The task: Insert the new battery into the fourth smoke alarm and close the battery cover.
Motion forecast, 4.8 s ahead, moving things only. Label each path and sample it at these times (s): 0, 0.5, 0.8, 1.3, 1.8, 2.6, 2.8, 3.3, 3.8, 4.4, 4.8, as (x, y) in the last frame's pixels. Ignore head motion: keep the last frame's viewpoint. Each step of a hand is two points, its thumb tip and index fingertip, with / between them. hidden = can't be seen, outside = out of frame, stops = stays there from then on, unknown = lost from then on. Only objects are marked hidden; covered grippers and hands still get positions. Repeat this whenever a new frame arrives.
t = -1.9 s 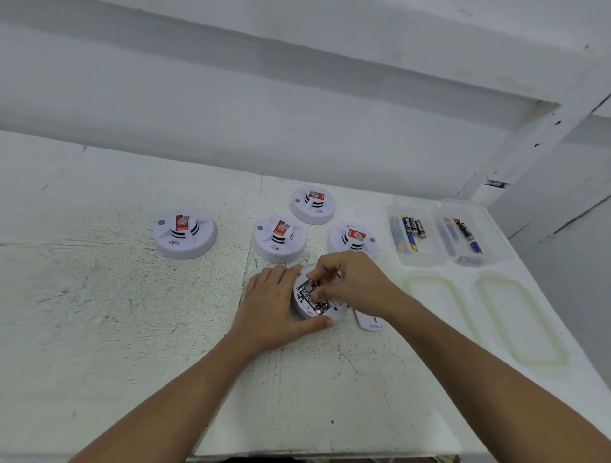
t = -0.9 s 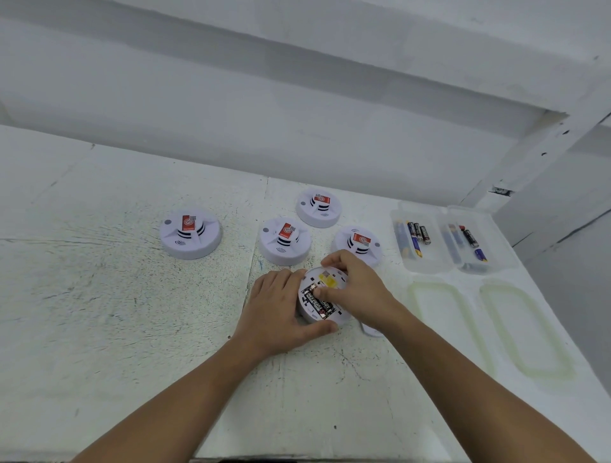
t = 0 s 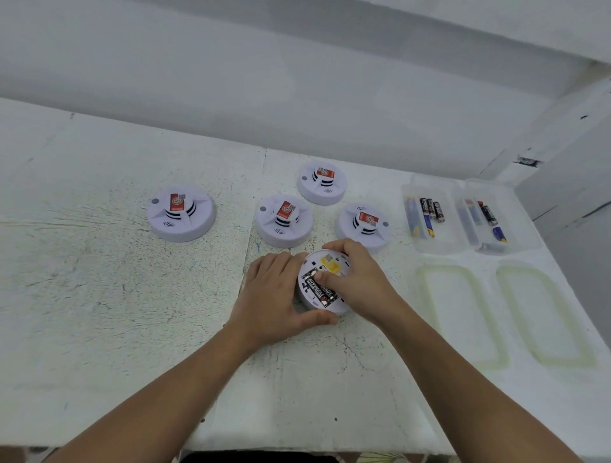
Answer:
flat white battery cover plate: hidden hidden (375, 299) (381, 291) (380, 267) (329, 290) (329, 290) (329, 288) stops
left hand: (341, 314)/(312, 261) (340, 315)/(314, 261) (341, 320)/(316, 260) (335, 327)/(317, 261) (334, 333)/(319, 258) (327, 330)/(316, 262) stops
right hand: (314, 270)/(325, 244) (315, 271)/(327, 240) (375, 259)/(376, 267) (371, 298)/(385, 306) (373, 279)/(377, 274) (343, 298)/(337, 291) (344, 296)/(335, 291) (348, 292)/(329, 282) (346, 295)/(308, 288) (339, 297)/(311, 286) (335, 297)/(311, 282)

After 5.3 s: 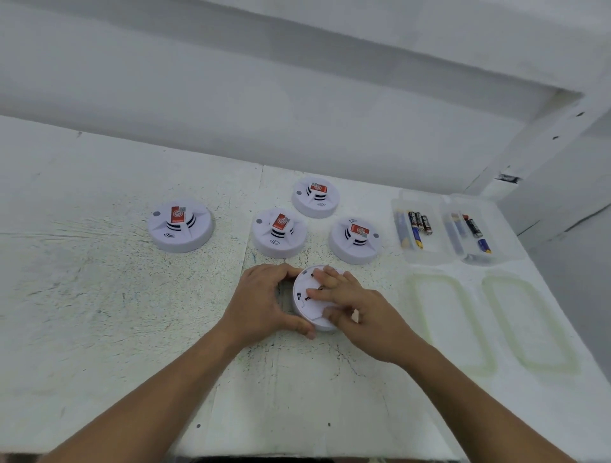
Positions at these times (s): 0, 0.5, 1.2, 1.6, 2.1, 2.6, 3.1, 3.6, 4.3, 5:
round white smoke alarm: (320, 299) (325, 295) (321, 281) (320, 283) (318, 286) (318, 286) (314, 281) stops
left hand: (320, 340)/(310, 277) (323, 313)/(313, 276) (303, 285)/(301, 268) (302, 286)/(301, 274) (292, 287)/(296, 278) (293, 285)/(296, 274) (284, 281)/(286, 249) stops
right hand: (327, 308)/(304, 288) (337, 324)/(332, 278) (344, 275)/(330, 264) (341, 278)/(329, 272) (341, 282)/(329, 277) (340, 282)/(328, 277) (330, 287)/(325, 272) stops

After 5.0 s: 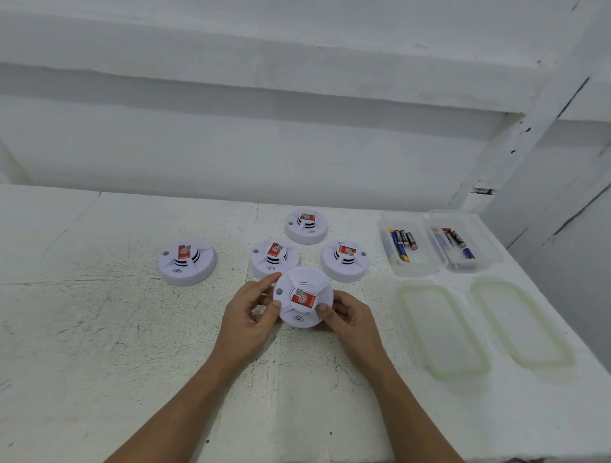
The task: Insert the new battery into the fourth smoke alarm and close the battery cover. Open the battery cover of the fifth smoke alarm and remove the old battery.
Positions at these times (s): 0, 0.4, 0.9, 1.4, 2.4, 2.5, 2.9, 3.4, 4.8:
round white smoke alarm: (304, 297) (304, 298) (302, 300) (268, 233) (238, 227) stops
round white smoke alarm: (306, 226) (306, 226) (306, 226) (306, 226) (306, 226) (306, 226) (306, 225) (308, 212) (319, 335)
left hand: (277, 300)/(278, 272) (277, 300)/(277, 273) (277, 300)/(280, 273) (242, 223)/(243, 206) (221, 214)/(217, 210) (222, 210)/(217, 202) (286, 215)/(285, 208) (296, 201)/(297, 200) (329, 386)/(318, 304)
right hand: (319, 303)/(315, 291) (319, 304)/(315, 291) (317, 307)/(315, 292) (275, 236)/(280, 218) (247, 224)/(258, 224) (247, 213)/(258, 207) (314, 215)/(323, 214) (318, 202)/(324, 201) (323, 345)/(316, 328)

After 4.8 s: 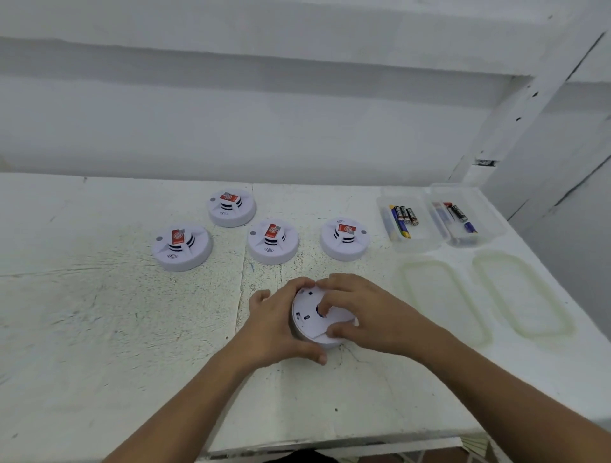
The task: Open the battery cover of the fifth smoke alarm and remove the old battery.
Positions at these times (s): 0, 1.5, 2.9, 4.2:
round white smoke alarm: (321, 315) (336, 313) (337, 318) (336, 311)
flat white battery cover plate: (323, 311) (335, 307) stops
flat white battery cover plate: (323, 311) (335, 307) stops
left hand: (333, 365)/(319, 284) (351, 351)/(338, 281) (345, 344)/(338, 283) (346, 345)/(337, 288)
right hand: (326, 325)/(318, 308) (344, 330)/(321, 282) (357, 339)/(320, 295) (339, 324)/(334, 290)

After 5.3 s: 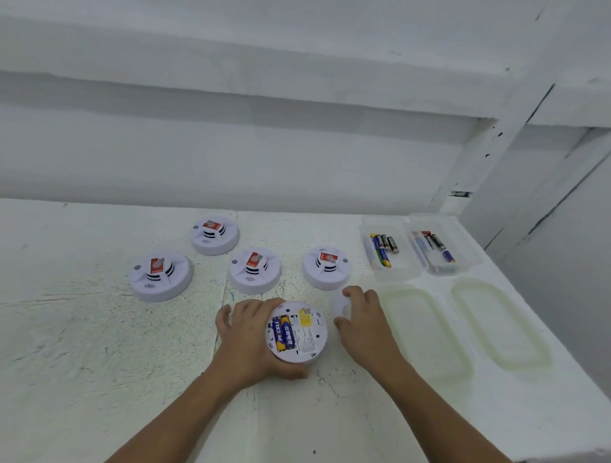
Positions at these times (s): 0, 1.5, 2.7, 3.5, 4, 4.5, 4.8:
blue and yellow AA battery: (288, 332) (289, 321) hidden (388, 257) stops
left hand: (310, 374)/(287, 298) (307, 359)/(288, 296) (310, 363)/(289, 294) (309, 362)/(289, 291) (309, 362)/(287, 294) (307, 361)/(287, 294) (303, 358)/(287, 299)
right hand: (340, 313)/(343, 286) (291, 317)/(290, 316) (400, 248)/(399, 246) (409, 247)/(402, 242) (323, 303)/(318, 304) (289, 327)/(286, 332) (293, 332)/(297, 338)

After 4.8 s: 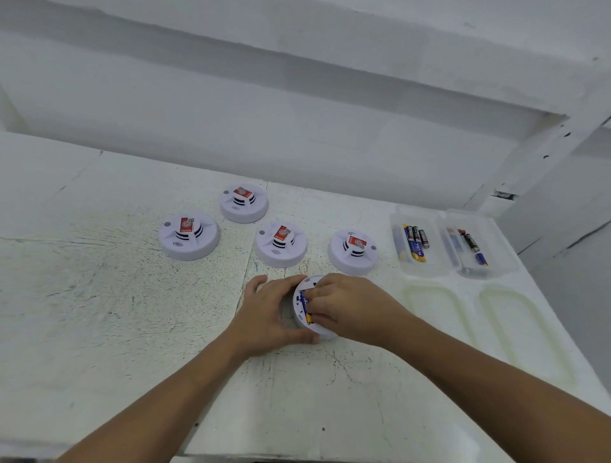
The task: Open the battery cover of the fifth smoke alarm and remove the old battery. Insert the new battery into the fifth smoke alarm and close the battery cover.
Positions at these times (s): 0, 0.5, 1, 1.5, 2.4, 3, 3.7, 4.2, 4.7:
round white smoke alarm: (318, 306) (314, 305) (318, 304) (328, 302) (333, 300) (331, 301) (335, 300) (333, 300) (329, 300)
blue and yellow AA battery: (305, 307) (308, 307) (311, 307) (430, 235) (429, 246) (429, 252) stops
black and silver AA battery: hidden hidden hidden hidden hidden hidden hidden (476, 208) (330, 293)
left hand: (324, 339)/(313, 277) (325, 339)/(314, 278) (327, 340)/(313, 276) (335, 339)/(315, 276) (342, 338)/(315, 275) (338, 338)/(315, 277) (344, 340)/(319, 278) (340, 337)/(317, 276) (338, 334)/(329, 278)
right hand: (316, 311)/(319, 318) (324, 318)/(324, 316) (328, 309)/(322, 313) (440, 241)/(433, 237) (433, 243)/(432, 244) (488, 237)/(477, 231) (465, 244)/(462, 243) (468, 218)/(478, 194) (326, 298)/(337, 288)

